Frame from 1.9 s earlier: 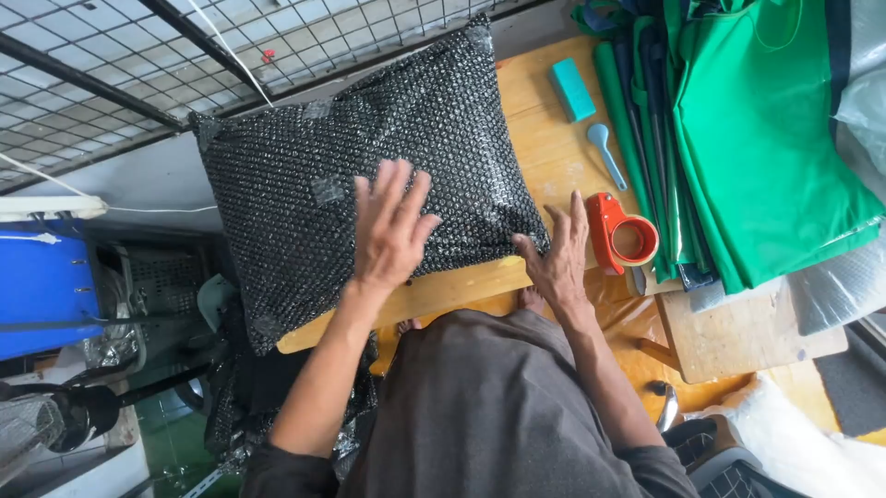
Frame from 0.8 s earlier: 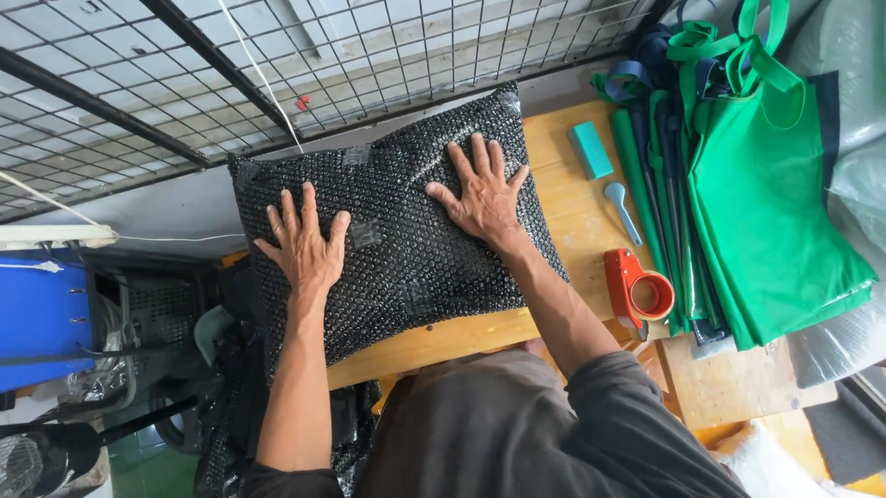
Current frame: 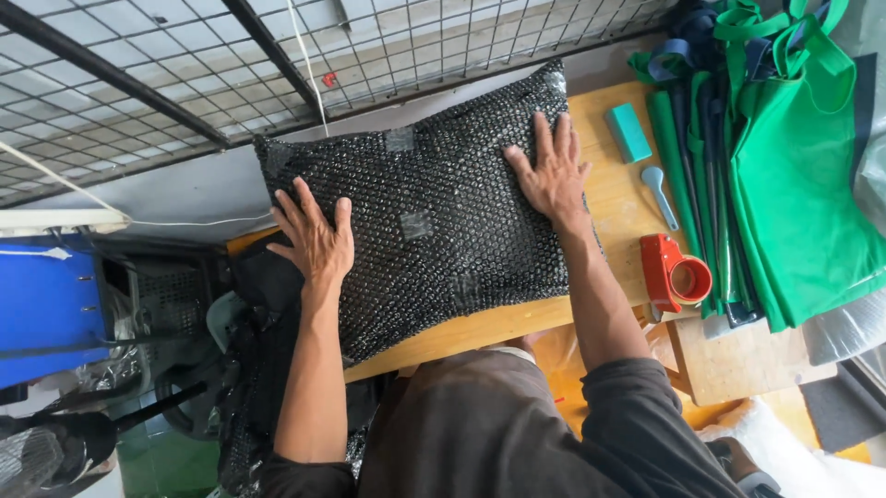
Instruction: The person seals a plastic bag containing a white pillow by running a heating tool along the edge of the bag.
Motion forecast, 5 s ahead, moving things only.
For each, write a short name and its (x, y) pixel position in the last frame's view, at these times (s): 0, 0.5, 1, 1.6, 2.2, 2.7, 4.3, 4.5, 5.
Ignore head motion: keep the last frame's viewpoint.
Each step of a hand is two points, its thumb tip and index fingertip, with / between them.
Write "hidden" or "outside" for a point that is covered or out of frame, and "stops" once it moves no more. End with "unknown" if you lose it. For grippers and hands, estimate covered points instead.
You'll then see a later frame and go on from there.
black bubble-wrapped pillow: (426, 214) (426, 237) (454, 261) (456, 246) (447, 228) (440, 227) (690, 339) (774, 465) outside
left hand: (344, 199)/(298, 180) (299, 227)/(306, 240) (246, 271)/(281, 247) (325, 296)/(298, 270) (438, 317)/(397, 265) (326, 266)/(292, 254) (526, 251)/(532, 212) (622, 335)/(630, 304) outside
right hand: (505, 147)/(538, 116) (579, 151)/(576, 186) (664, 195)/(627, 147) (591, 218)/(599, 184) (474, 289)/(486, 227) (551, 185)/(585, 155) outside outside outside

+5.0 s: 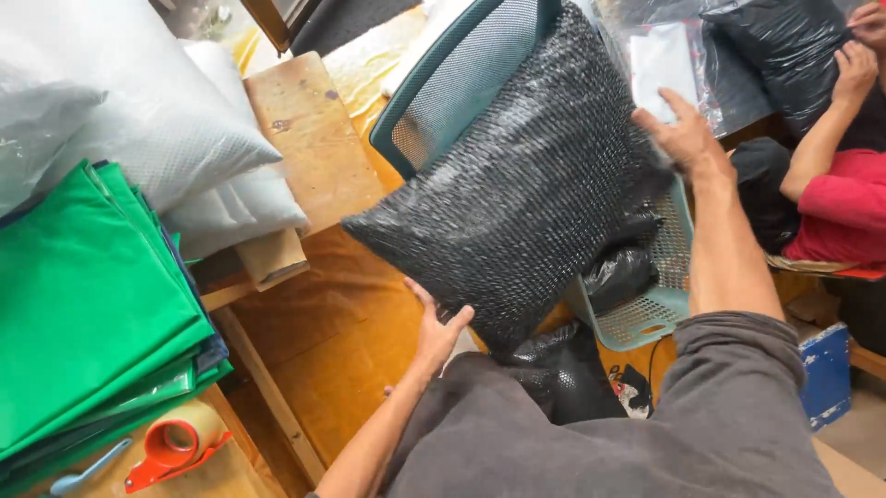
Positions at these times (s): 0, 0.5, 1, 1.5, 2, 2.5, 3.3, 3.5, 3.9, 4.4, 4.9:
black bubble-wrapped pillow: (526, 187) (517, 187) (496, 163) (506, 158) (482, 113) (413, 94) stops
left hand: (475, 305)/(429, 286) (437, 230)/(411, 236) (397, 167)/(391, 173) (364, 204)/(343, 206) (241, 458)/(236, 442) outside outside outside outside outside outside
right hand: (627, 118)/(654, 97) (535, 123)/(586, 103) (525, 96)/(571, 90) (528, 94)/(575, 94) (371, 144)/(409, 119) outside/(47, 206) outside outside outside outside/(0, 394) outside

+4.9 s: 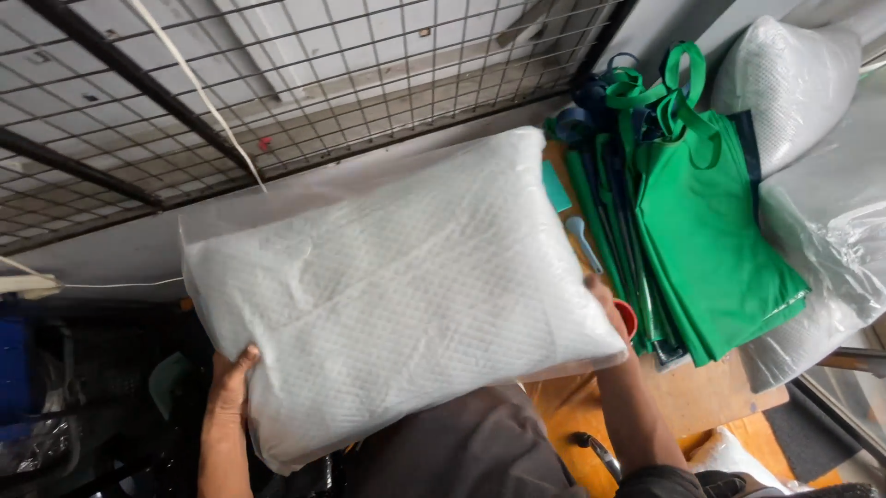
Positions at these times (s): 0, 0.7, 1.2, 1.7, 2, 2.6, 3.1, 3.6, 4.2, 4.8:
white pillow in clear plastic bag: (395, 297) (347, 323) (365, 321) (369, 324) (370, 323) (373, 317) (378, 314) (379, 320) (365, 327) (370, 329)
teal rectangular block tool: (555, 187) (555, 187) (555, 187) (555, 187) (555, 187) (555, 187) (555, 187) (548, 179) (329, 229) (462, 163)
left hand: (256, 349)/(241, 319) (245, 340)/(239, 334) (251, 346)/(238, 352) (242, 392)/(250, 398) (245, 386)/(254, 386) (328, 336)/(270, 312) (342, 320)/(280, 289) (385, 320)/(338, 275) (378, 326)/(332, 283) (380, 324)/(331, 280)
right hand: (566, 292)/(574, 296) (462, 289)/(497, 259) (487, 290)/(501, 293) (492, 296)/(516, 274) (487, 304)/(518, 270) (510, 310)/(528, 283) (551, 281)/(563, 271) (545, 202)/(559, 180) (347, 235)/(350, 235) (463, 188)/(466, 172)

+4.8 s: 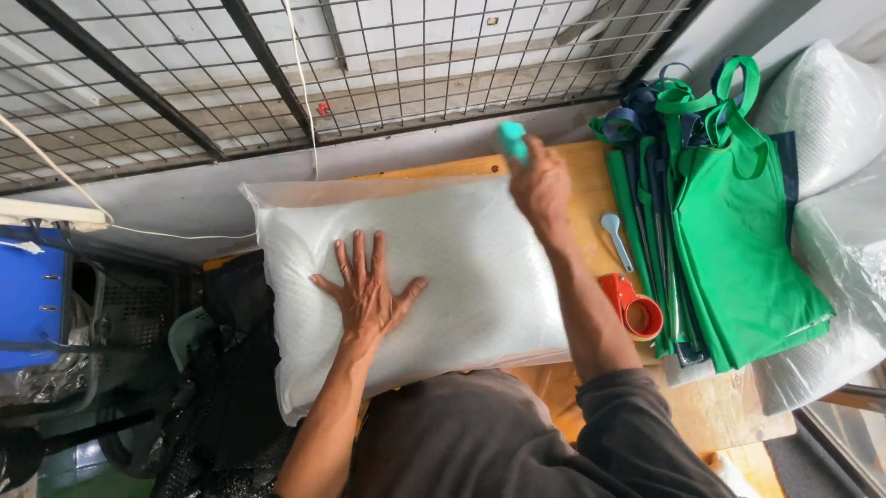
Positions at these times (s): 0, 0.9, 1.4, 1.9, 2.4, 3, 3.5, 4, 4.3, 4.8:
white pillow in clear plastic bag: (411, 286) (413, 283) (418, 272) (411, 270) (414, 267) (409, 266) (413, 259) (410, 262) (413, 259) (406, 262)
teal rectangular block tool: (515, 141) (551, 179) (463, 215) (543, 220) (402, 249) (532, 218) (410, 259) (548, 241) (402, 285) (545, 253)
left hand: (420, 283)/(379, 236) (417, 276)/(375, 234) (415, 276)/(376, 234) (407, 286)/(371, 239) (394, 281)/(360, 231) (396, 273)/(360, 227) (373, 259)/(357, 225) (397, 271)/(360, 225) (378, 256)/(356, 224) (394, 266)/(360, 224)
right hand: (513, 165)/(518, 151) (540, 192)/(549, 186) (469, 246)/(469, 219) (541, 228)/(544, 223) (422, 272)/(419, 247) (527, 229)/(531, 227) (424, 287)/(411, 259) (547, 247)/(550, 234) (421, 308)/(410, 279) (538, 265)/(545, 251)

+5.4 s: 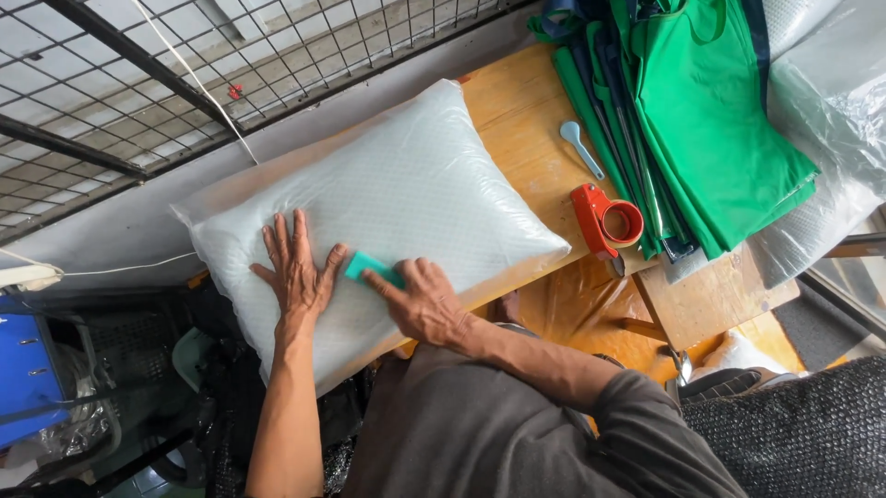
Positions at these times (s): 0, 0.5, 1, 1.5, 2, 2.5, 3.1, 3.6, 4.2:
teal rectangular block tool: (371, 271) (402, 257) (512, 197) (387, 285) (375, 322) (440, 266) (503, 157) (579, 192) (517, 205)
left hand: (344, 244)/(299, 210) (344, 243)/(299, 209) (346, 244)/(301, 209) (365, 297)/(314, 217) (364, 290)/(313, 208) (367, 294)/(315, 210) (369, 295)/(315, 214) (370, 294)/(316, 214) (364, 300)/(313, 211)
right hand: (399, 293)/(370, 268) (412, 288)/(401, 255) (516, 207)/(514, 190) (408, 304)/(381, 280) (390, 323)/(379, 320) (441, 292)/(440, 267) (499, 181)/(506, 153) (560, 219)/(584, 187) (501, 234)/(512, 206)

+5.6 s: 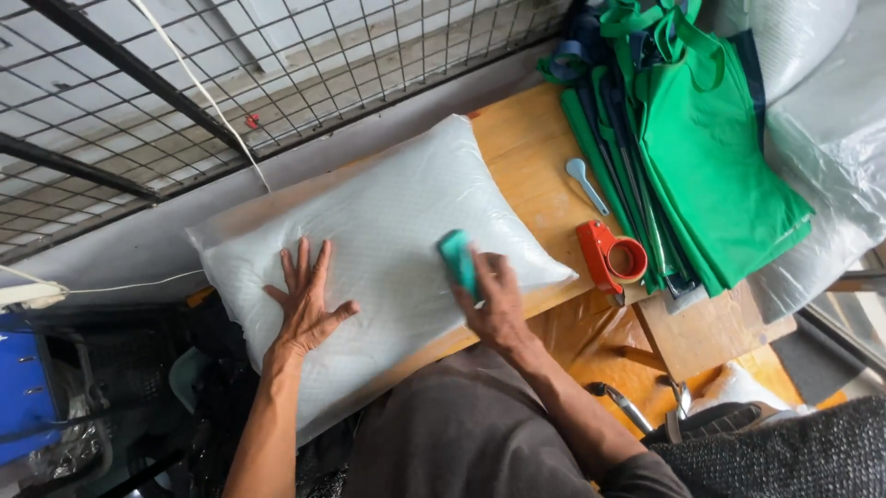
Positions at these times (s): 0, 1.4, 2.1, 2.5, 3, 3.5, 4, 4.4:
white pillow in clear plastic bag: (374, 263) (371, 265) (379, 283) (379, 283) (375, 275) (375, 271) (373, 274) (380, 274)
teal rectangular block tool: (460, 263) (515, 227) (405, 265) (379, 258) (299, 276) (230, 329) (399, 262) (263, 353)
left hand: (367, 308)/(327, 241) (375, 304)/(329, 254) (397, 279)/(373, 256) (402, 255)/(362, 245) (321, 280)/(279, 263) (241, 321)/(220, 323) (412, 278)/(394, 244) (268, 351)/(243, 351)
right hand: (461, 286)/(472, 252) (528, 231)/(527, 236) (411, 293)/(423, 253) (429, 247)/(412, 230) (416, 200)/(409, 190) (417, 199)/(409, 192) (436, 191)/(416, 188) (434, 195)/(414, 190)

